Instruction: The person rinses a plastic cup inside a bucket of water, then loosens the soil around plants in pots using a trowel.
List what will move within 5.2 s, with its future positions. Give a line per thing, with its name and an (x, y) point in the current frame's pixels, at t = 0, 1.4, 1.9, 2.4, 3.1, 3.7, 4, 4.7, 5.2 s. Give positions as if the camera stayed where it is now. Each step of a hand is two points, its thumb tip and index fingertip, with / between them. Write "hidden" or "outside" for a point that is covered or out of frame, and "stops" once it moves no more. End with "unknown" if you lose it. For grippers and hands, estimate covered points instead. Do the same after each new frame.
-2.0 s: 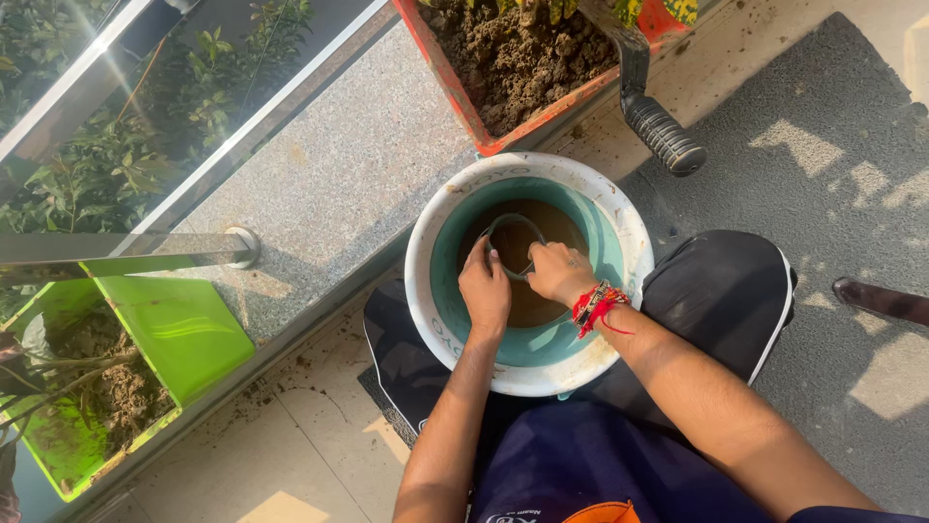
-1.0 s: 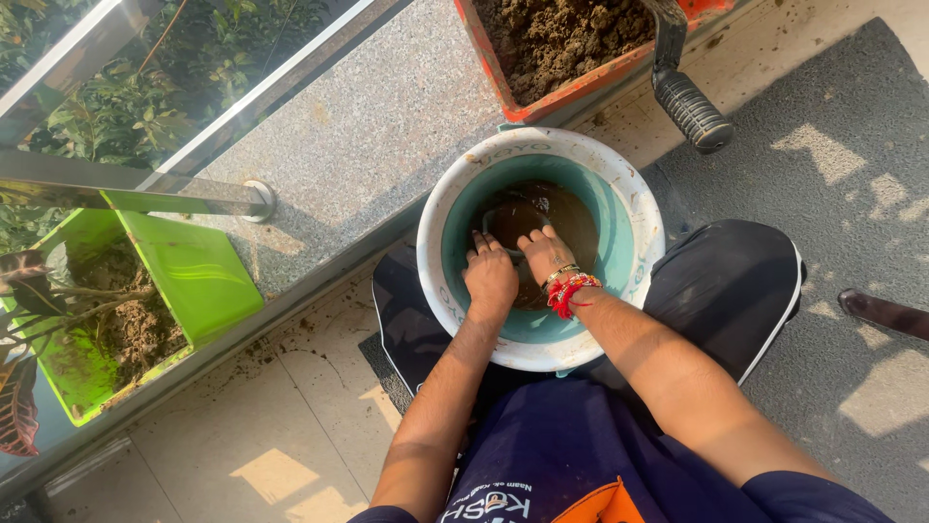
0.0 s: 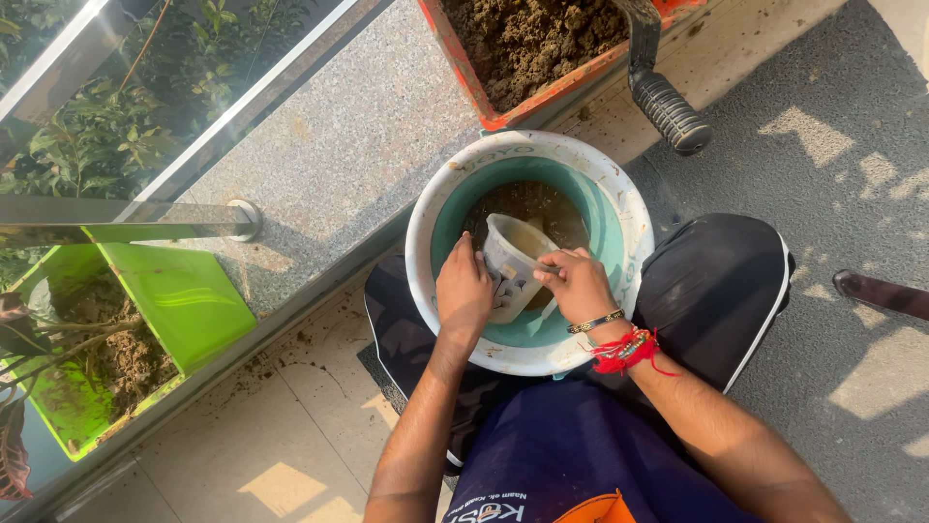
patterned plastic cup: (515, 267) outside (517, 198) (519, 253) (641, 227) stops
teal bucket with white rim: (528, 254) (528, 254) (528, 254) (528, 254) (528, 254) (446, 278) (476, 237) (730, 143) (891, 25)
left hand: (477, 252)/(464, 230) (365, 193)/(276, 121) (448, 260)/(447, 240) (454, 269)/(445, 241) (452, 276)/(449, 244) (356, 272)/(313, 250) (349, 231)/(338, 224) (557, 177)/(555, 185) (707, 109)/(681, 133)
right hand: (536, 273)/(539, 264) outside (530, 253)/(531, 243) (532, 283)/(528, 275) (527, 269)/(533, 242) (534, 243)/(561, 207) (561, 232)/(578, 205) (784, 73)/(798, 64) outside/(914, 12)

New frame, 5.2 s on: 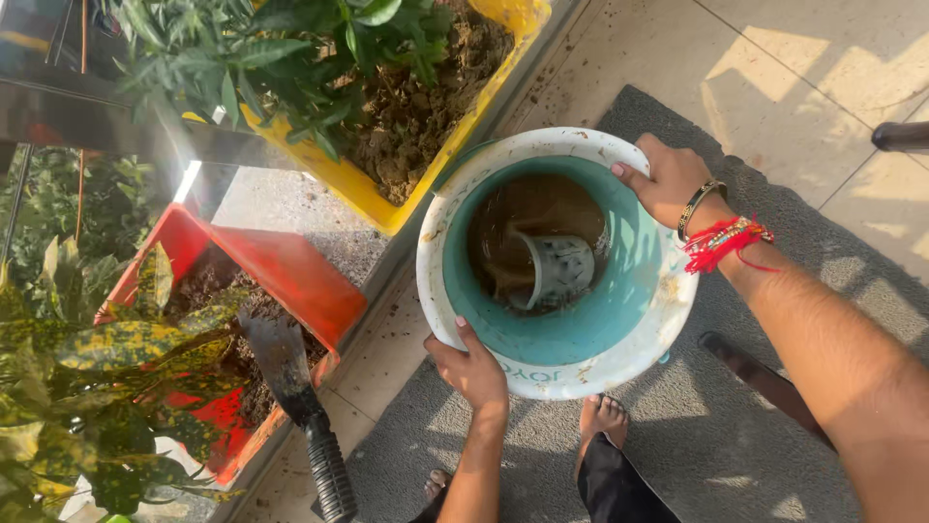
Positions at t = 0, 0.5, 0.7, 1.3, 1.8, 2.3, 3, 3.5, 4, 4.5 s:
teal bucket with white rim: (555, 263) (553, 252) (555, 244) (566, 235) (587, 249) (596, 236) (627, 184) (646, 151) (649, 154) (657, 145)
left hand: (457, 319)/(452, 328) (466, 297)/(443, 309) (472, 297)/(451, 315) (486, 308)/(468, 311) (492, 298)/(485, 315) (501, 289)/(500, 306) (568, 277)/(557, 287) (604, 231)/(578, 274) (754, 137)/(737, 181) (524, 338)/(494, 350)
right hand: (614, 164)/(637, 159) (623, 168)/(646, 164) (624, 161)/(647, 160) (634, 151)/(655, 141) (649, 168)/(665, 155) (662, 161)/(664, 153) (645, 70)/(637, 59) (653, 25)/outside (643, 25)/(637, 3) (430, 325)/(442, 329)

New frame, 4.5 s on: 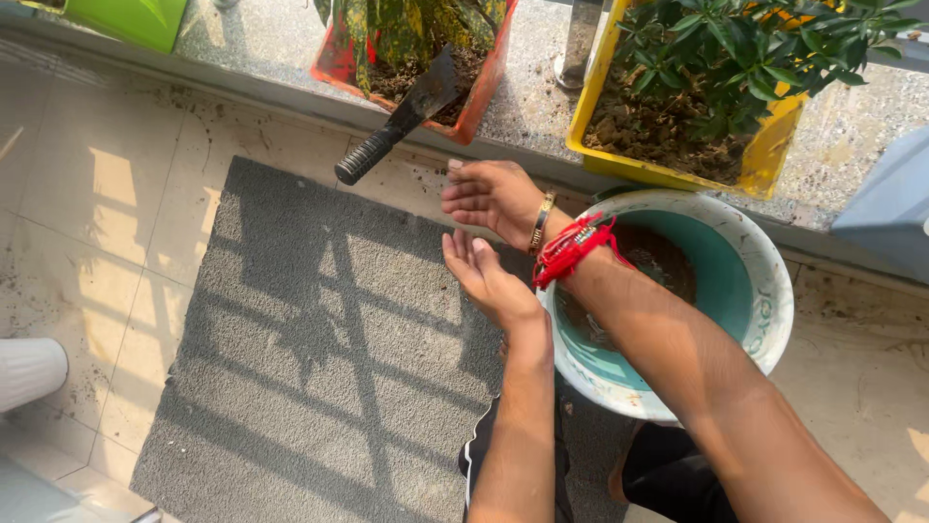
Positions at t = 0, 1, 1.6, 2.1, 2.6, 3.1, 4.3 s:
black-handled metal trowel: (404, 118) (621, 211) (823, 194) (821, 161) (812, 172) (785, 152) (763, 198)
left hand: (478, 244)/(452, 231) (498, 248)/(494, 220) (653, 220)/(622, 177) (665, 215)/(633, 170) (667, 229)/(625, 168) (677, 233)/(629, 170) (658, 159)/(651, 148)
right hand: (458, 165)/(454, 182) (600, 280)/(595, 297) (827, 221)/(883, 192) (809, 206)/(872, 182) (842, 190)/(894, 173) (785, 184)/(842, 167) (750, 237)/(761, 217)

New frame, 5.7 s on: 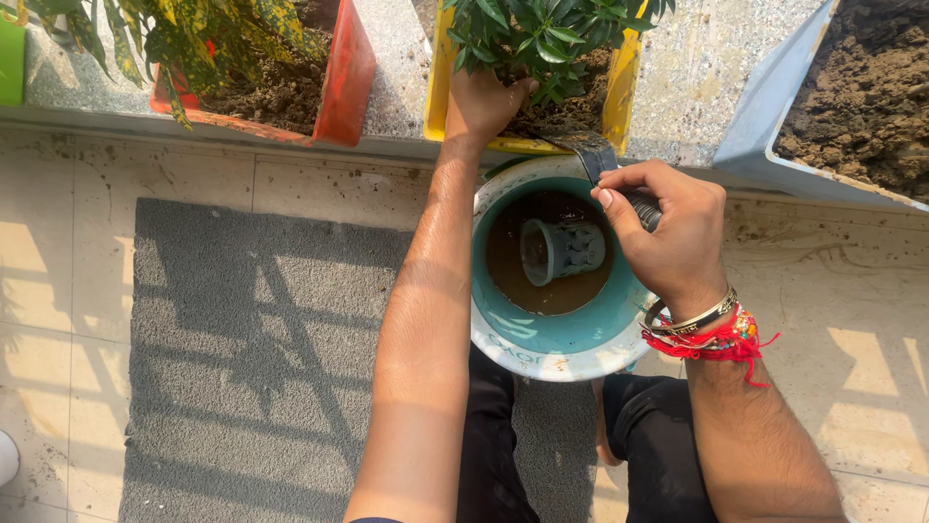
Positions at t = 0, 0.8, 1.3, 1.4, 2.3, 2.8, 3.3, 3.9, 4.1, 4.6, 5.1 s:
black-handled metal trowel: (602, 167) (602, 165) (614, 167) (615, 164) (514, 162) (530, 133) (517, 152) (566, 134) (623, 143) (551, 187) (546, 189)
left hand: (530, 77)/(521, 57) (465, 63)/(454, 13) (463, 195)/(403, 150) (465, 209)/(403, 161) (507, 221)/(460, 165) (510, 221)/(458, 158) (528, 223)/(468, 163) (529, 211)/(470, 154) (533, 216)/(474, 159) (545, 218)/(493, 161) (555, 223)/(530, 166)
right hand: (604, 188)/(610, 179) (612, 184)/(614, 177) (680, 165)/(666, 194) (685, 169)/(668, 200) (565, 172)/(561, 210) (559, 145)/(570, 182) (552, 172)/(573, 203) (644, 86)/(649, 142) (707, 93)/(698, 155) (563, 206)/(565, 230) (558, 227)/(569, 206)

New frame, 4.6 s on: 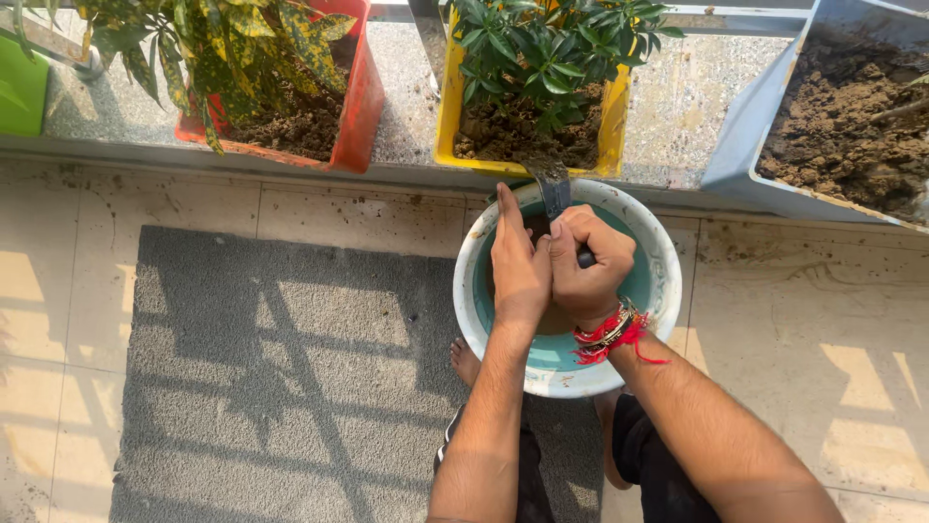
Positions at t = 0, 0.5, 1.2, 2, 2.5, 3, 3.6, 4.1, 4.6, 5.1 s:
black-handled metal trowel: (556, 198) (550, 202) (601, 189) (590, 208) (586, 264) (632, 247) (588, 204) (581, 260) (625, 297) (607, 204)
left hand: (548, 230)/(499, 179) (557, 236)/(532, 184) (606, 253)/(581, 179) (556, 253)/(535, 207) (544, 255)/(527, 209) (547, 257)/(523, 214) (549, 258)/(530, 218) (548, 257)/(516, 195) (545, 253)/(509, 198) (546, 245)/(512, 196)
right hand: (568, 214)/(569, 237) (562, 236)/(571, 217) (619, 223)/(615, 217) (586, 254)/(610, 216) (582, 315)/(610, 273) (639, 290)/(602, 271) (605, 207)/(573, 229) (591, 264)/(573, 289) (629, 315)/(611, 333) (579, 247)/(608, 233)

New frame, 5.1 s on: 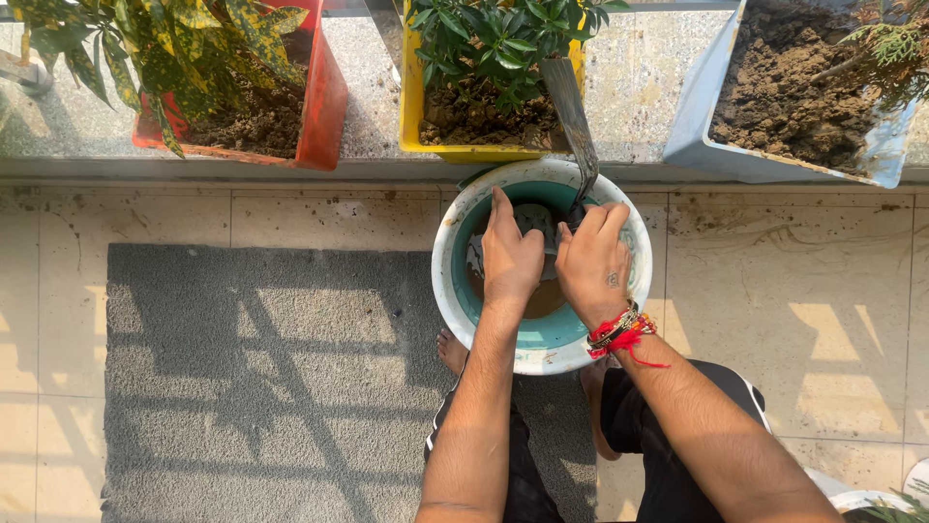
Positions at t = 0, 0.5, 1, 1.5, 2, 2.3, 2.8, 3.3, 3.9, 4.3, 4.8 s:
black-handled metal trowel: (585, 183) (626, 177) (626, 190) (626, 139) (603, 108) (583, 132) (584, 119) (600, 67) (592, 104) (595, 89) (594, 94)
left hand: (529, 229)/(492, 184) (535, 237)/(505, 170) (541, 232)/(513, 170) (528, 229)/(505, 162) (527, 219)/(514, 152) (523, 223)/(513, 157) (507, 228)/(507, 155) stops
right hand: (561, 227)/(588, 211) (613, 211)/(622, 199) (614, 231)/(636, 198) (613, 181)/(637, 142) (599, 139)/(612, 114) (572, 162)/(600, 158) (576, 118)/(586, 120) (576, 117)/(602, 109) (600, 154)/(606, 147) (610, 133)/(610, 106) (609, 141)/(616, 132)

